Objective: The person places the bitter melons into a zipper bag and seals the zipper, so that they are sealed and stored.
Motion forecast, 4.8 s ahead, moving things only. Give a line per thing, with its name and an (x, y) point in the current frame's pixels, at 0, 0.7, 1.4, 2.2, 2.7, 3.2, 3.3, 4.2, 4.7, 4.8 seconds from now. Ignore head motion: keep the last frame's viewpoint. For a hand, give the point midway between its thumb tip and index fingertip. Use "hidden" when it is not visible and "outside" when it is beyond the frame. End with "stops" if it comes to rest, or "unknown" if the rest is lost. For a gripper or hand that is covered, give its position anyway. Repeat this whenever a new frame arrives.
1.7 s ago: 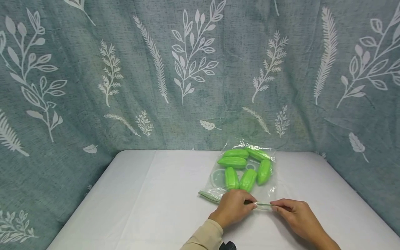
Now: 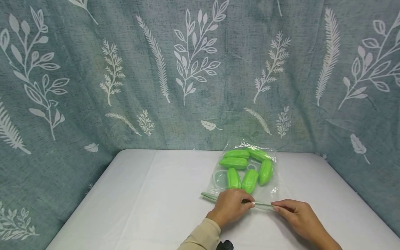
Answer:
left hand: (257, 200) (249, 198) (247, 198) (242, 196) (239, 196) (237, 195) (237, 195) (237, 194) (232, 193) (232, 193)

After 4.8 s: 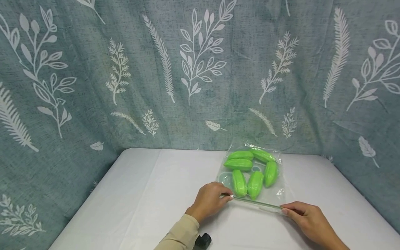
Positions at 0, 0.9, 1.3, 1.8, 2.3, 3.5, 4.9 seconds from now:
left hand: (236, 194) (232, 194) (232, 194) (230, 193) (229, 194) (226, 193) (222, 194)
right hand: (283, 205) (282, 205) (284, 205) (286, 205) (287, 205) (289, 205) (292, 206)

